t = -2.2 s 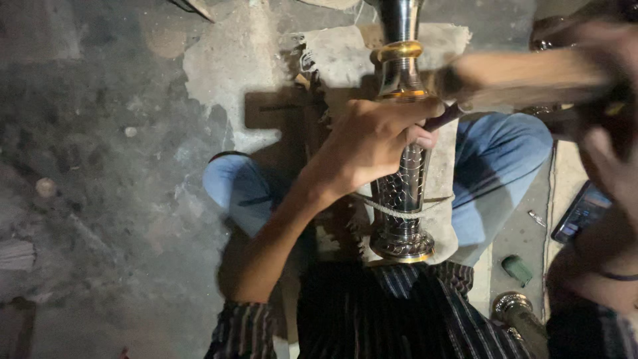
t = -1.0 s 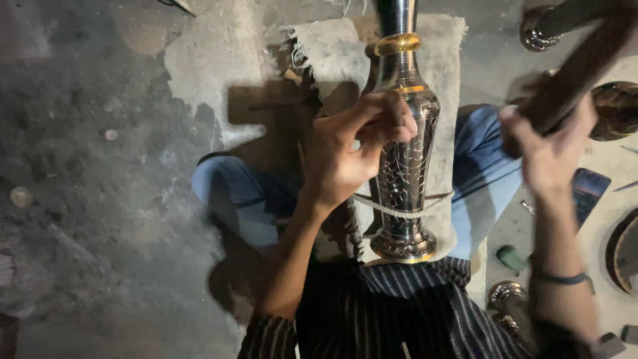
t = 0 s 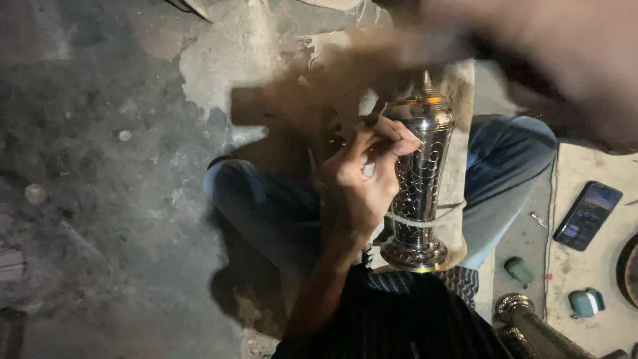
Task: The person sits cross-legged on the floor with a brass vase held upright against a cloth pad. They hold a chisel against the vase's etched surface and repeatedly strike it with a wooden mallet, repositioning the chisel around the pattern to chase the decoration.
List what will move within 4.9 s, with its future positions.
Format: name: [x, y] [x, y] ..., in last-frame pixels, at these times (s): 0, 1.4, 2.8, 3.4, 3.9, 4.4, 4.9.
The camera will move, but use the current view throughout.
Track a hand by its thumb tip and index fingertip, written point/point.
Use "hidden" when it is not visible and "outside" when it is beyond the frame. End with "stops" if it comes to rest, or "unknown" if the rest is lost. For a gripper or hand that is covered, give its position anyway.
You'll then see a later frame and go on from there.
wooden mallet stick: hidden [510, 38] [545, 135] [493, 81] [449, 83] [401, 93] [311, 141]
metal chisel: [392, 133] [425, 125] [407, 125] [418, 131] [398, 141] [380, 149] [369, 162]
left hand: [396, 143]/[398, 138] [420, 140]/[430, 132] [416, 144]/[418, 133] [415, 136]/[428, 126] [414, 141]/[420, 135] [391, 152]/[393, 155] [394, 160]/[379, 157]

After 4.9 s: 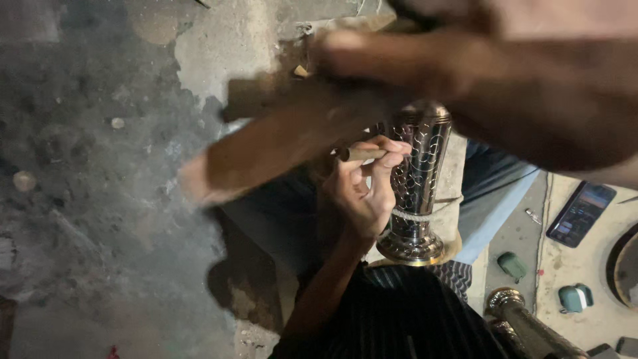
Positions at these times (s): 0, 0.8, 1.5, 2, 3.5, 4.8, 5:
wooden mallet stick: [309, 130] [379, 119] [443, 92] [542, 54] [555, 151] [339, 137] [327, 140]
metal chisel: [367, 154] [386, 153] [400, 140] [419, 125] [384, 106] [375, 152] [370, 157]
left hand: [393, 153]/[378, 149] [392, 154]/[387, 149] [391, 143]/[409, 139] [417, 140]/[429, 127] [405, 132]/[404, 123] [391, 156]/[389, 150] [394, 157]/[383, 156]
right hand: [378, 87]/[345, 48] [403, 86]/[382, 49] [505, 87]/[482, 50] [522, 99]/[500, 60] [503, 156]/[544, 135] [413, 107]/[407, 56] [406, 110]/[400, 56]

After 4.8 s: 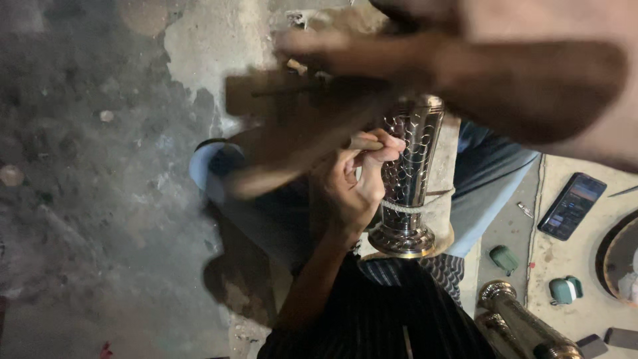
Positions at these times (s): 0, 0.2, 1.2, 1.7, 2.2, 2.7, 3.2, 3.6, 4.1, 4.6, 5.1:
wooden mallet stick: [329, 128] [317, 131] [517, 143] [585, 181] [562, 161] [597, 123] [543, 163] [545, 141] [576, 55] [459, 83] [606, 54]
metal chisel: [367, 144] [362, 150] [465, 139] [483, 168] [478, 162] [462, 142] [460, 154] [403, 135] [397, 135] [417, 130] [447, 122]
left hand: [383, 148]/[381, 141] [385, 149]/[374, 148] [456, 144]/[491, 134] [447, 154]/[495, 154] [447, 143]/[504, 141] [434, 141]/[458, 133] [434, 145]/[464, 145] [408, 147]/[406, 139] [405, 142]/[401, 125] [414, 139]/[422, 130] [431, 142]/[448, 119]
right hand: [404, 97]/[398, 45] [396, 100]/[390, 44] [477, 160]/[506, 145] [547, 171]/[567, 172] [557, 166]/[567, 166] [552, 148]/[573, 136] [530, 167]/[562, 150] [488, 140]/[517, 125] [514, 96]/[532, 55] [516, 99]/[510, 56] [549, 129]/[536, 76]

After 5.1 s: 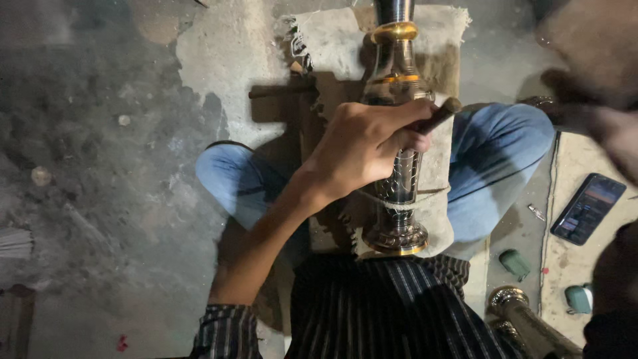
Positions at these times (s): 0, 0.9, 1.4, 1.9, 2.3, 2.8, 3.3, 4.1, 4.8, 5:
wooden mallet stick: [598, 45] [562, 121] [540, 87] [516, 47] [587, 139] [554, 148] [555, 107] [479, 50] [436, 83] [482, 58]
metal chisel: [435, 119] [420, 114] [335, 115] [458, 133] [471, 147] [458, 148] [445, 136] [393, 130] [404, 128] [407, 127]
left hand: [421, 139]/[435, 115] [428, 125]/[453, 109] [358, 134]/[346, 122] [444, 139]/[473, 122] [440, 134]/[488, 125] [436, 139]/[479, 129] [426, 147]/[454, 124] [398, 141]/[399, 128] [394, 138]/[404, 131] [401, 137]/[411, 127]
right hand: [543, 124]/[528, 71] [501, 141]/[548, 117] unknown

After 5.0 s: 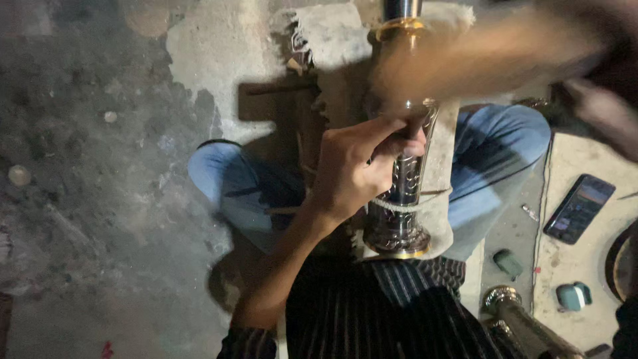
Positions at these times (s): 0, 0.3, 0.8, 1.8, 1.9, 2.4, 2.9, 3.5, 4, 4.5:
wooden mallet stick: [488, 58] [517, 90] [613, 119] [547, 140] [602, 133] [536, 115] [548, 50] [553, 155] [520, 67] [411, 134]
metal chisel: [413, 128] [417, 132] [455, 135] [482, 146] [478, 143] [459, 129] [431, 126] [418, 117] [387, 140] [405, 131]
left hand: [407, 137]/[418, 127] [411, 141]/[432, 107] [440, 148]/[462, 131] [439, 126]/[500, 119] [428, 124]/[489, 115] [416, 129]/[468, 116] [397, 154]/[427, 111] [422, 130]/[440, 111] [393, 140]/[397, 134] [383, 147]/[385, 147]
right hand: [528, 104]/[492, 56] [551, 121]/[532, 64] [549, 152]/[558, 98] [528, 144]/[570, 117] [531, 147]/[580, 116] [536, 132]/[551, 119] [517, 102]/[502, 66] [499, 138]/[526, 127] [498, 87]/[533, 55] [443, 106]/[417, 67]

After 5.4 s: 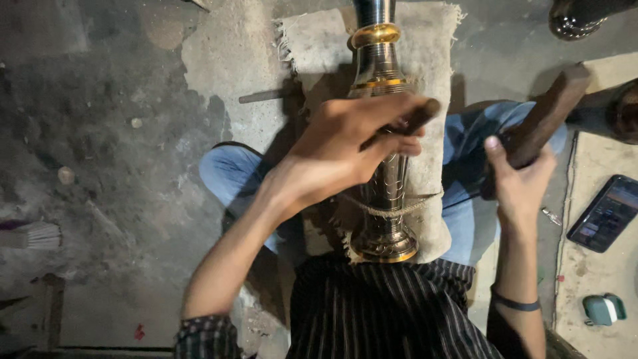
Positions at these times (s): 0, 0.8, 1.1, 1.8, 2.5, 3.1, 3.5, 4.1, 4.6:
wooden mallet stick: [538, 125] [536, 83] [610, 43] [511, 82] [443, 92] [548, 50] [518, 98] [530, 139] [539, 155]
metal chisel: [415, 119] [452, 120] [420, 113] [356, 139] [394, 123] [426, 111] [432, 117] [474, 140] [473, 148]
left hand: [415, 146]/[435, 108] [400, 125]/[457, 106] [400, 130]/[423, 104] [373, 143]/[373, 133] [390, 135]/[391, 132] [413, 133]/[423, 104] [407, 123]/[451, 100] [437, 151]/[488, 129] [436, 152]/[485, 128]
right hand: [484, 127]/[505, 122] [530, 108]/[547, 96] [524, 69]/[510, 36] [503, 116]/[512, 69] [518, 102]/[502, 33] [566, 99]/[551, 40] [513, 132]/[528, 97] [484, 138]/[521, 126] [508, 152]/[532, 145]

